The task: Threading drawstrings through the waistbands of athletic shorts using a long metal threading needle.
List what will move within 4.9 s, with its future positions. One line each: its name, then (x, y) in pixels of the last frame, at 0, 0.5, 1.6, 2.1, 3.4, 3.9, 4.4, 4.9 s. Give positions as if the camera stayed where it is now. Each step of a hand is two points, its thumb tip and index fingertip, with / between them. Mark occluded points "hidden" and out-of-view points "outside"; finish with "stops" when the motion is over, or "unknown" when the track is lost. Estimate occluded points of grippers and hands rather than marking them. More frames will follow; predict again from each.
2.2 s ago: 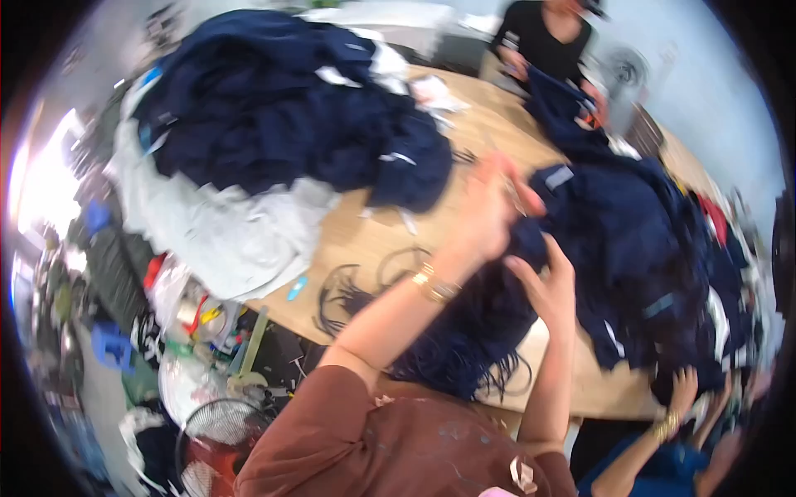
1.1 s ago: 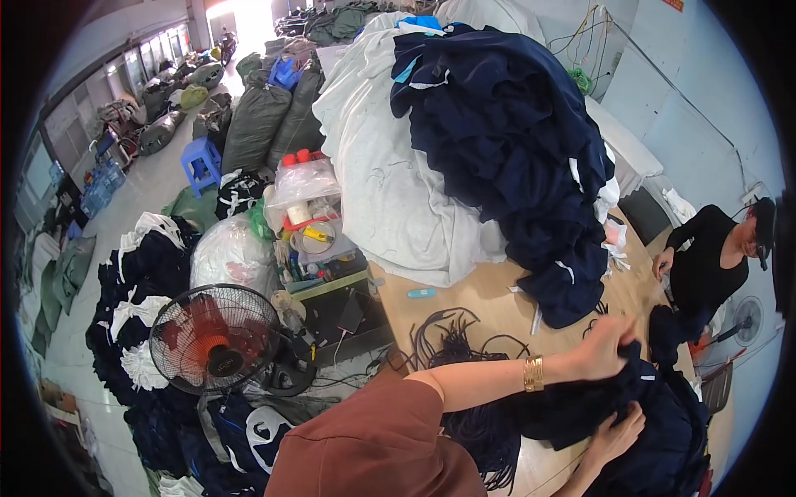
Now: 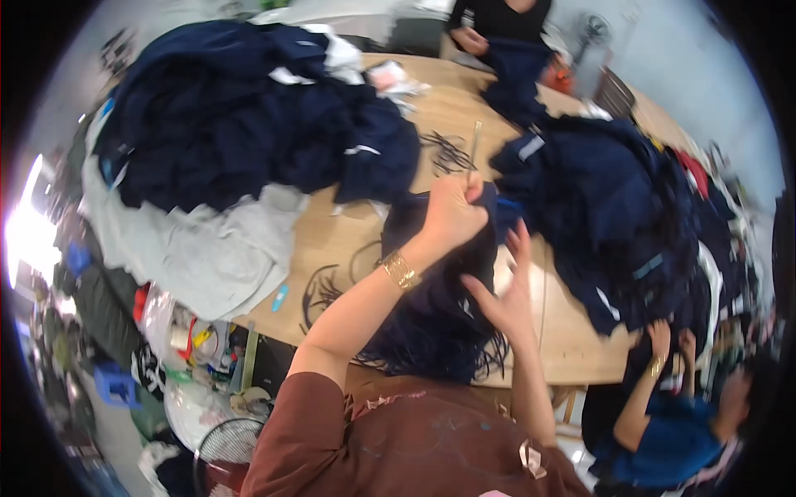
navy shorts with blue stripes: (445, 255) (485, 257) (558, 283) (558, 283) (500, 272) (535, 235) (486, 204) (464, 278)
long metal threading needle: (474, 149) (321, 179) (645, 237) (622, 248) (584, 268) (546, 192) (640, 195) (511, 242)
navy drawstring: hidden (430, 215) (561, 246) (557, 241) (441, 218) hidden hidden hidden
left hand: (466, 200)/(454, 196) (299, 139)/(317, 180) (550, 254)/(548, 249) (549, 238)/(544, 233) (443, 221)/(432, 218) (526, 157)/(530, 138) (341, 73)/(343, 67) (431, 229)/(415, 209)
right hand: (477, 279)/(518, 229) (567, 265)/(568, 250) (618, 236)/(625, 224) (583, 245)/(595, 233) (565, 280)/(570, 289) (565, 204)/(584, 187) (622, 230)/(635, 214) (508, 263)/(523, 261)

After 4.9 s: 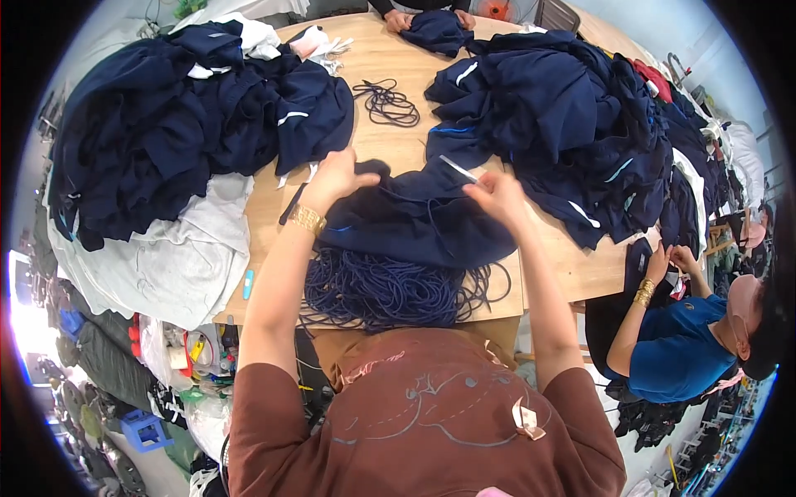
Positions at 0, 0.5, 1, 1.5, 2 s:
navy shorts with blue stripes: (417, 217) (412, 218) (402, 220) (438, 148) (486, 157)
long metal threading needle: (463, 171) (507, 186) (448, 207) (549, 142) (545, 80)
left hand: (375, 178)/(356, 162) (418, 203)/(418, 203) (395, 219)/(387, 200) (371, 98)/(340, 95) (408, 111)/(367, 124)
right hand: (464, 193)/(481, 189) (501, 208)/(502, 210) (450, 217)/(457, 208) (555, 143)/(588, 154) (546, 79)/(601, 94)

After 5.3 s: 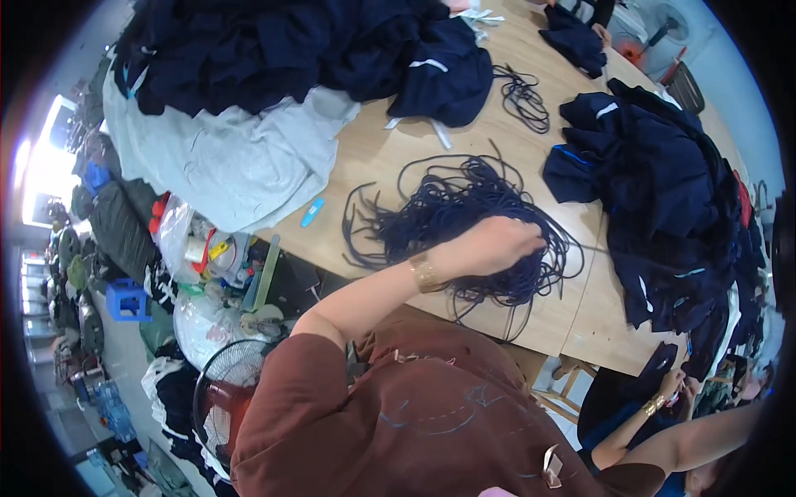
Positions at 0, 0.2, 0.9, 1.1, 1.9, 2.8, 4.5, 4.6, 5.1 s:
long metal threading needle: hidden (599, 217) (531, 233) (547, 235) (604, 242) (581, 249) hidden hidden (584, 195)
navy shorts with white stripes: (438, 72) (438, 72) (438, 72) (438, 72) (438, 72) (438, 72) (533, 119) (537, 130) (478, 154)
navy drawstring: (597, 250) (676, 227) (545, 275) (555, 248) (533, 216) (515, 233) hidden hidden hidden
left hand: (544, 255)/(533, 250) (586, 233)/(575, 224) (532, 270)/(522, 275) (500, 232)/(485, 245) (490, 216)/(490, 203) (501, 239)/(509, 220) unknown

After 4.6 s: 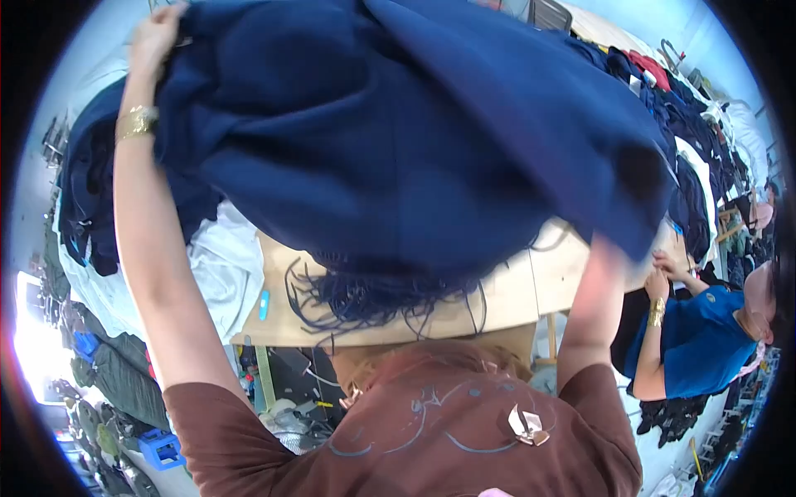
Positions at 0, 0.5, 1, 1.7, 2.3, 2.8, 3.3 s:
long metal threading needle: hidden (478, 171) (463, 116) (427, 149) (586, 80) (449, 103) (492, 150)
navy shorts with white stripes: (404, 143) (376, 190) (391, 188) (402, 207) (448, 170) (437, 174) (446, 217)
left hand: (187, 2)/(190, 4) (394, 239)/(380, 231) (367, 187)/(354, 181) (396, 142)/(401, 158) (349, 181)/(339, 157) (470, 99)/(465, 82) (470, 176)/(462, 156)
right hand: (598, 163)/(594, 163) (481, 206)/(475, 194) (470, 159)/(480, 157) (456, 152)/(437, 152) (583, 106)/(577, 122) (468, 129)/(489, 131) (499, 174)/(509, 161)

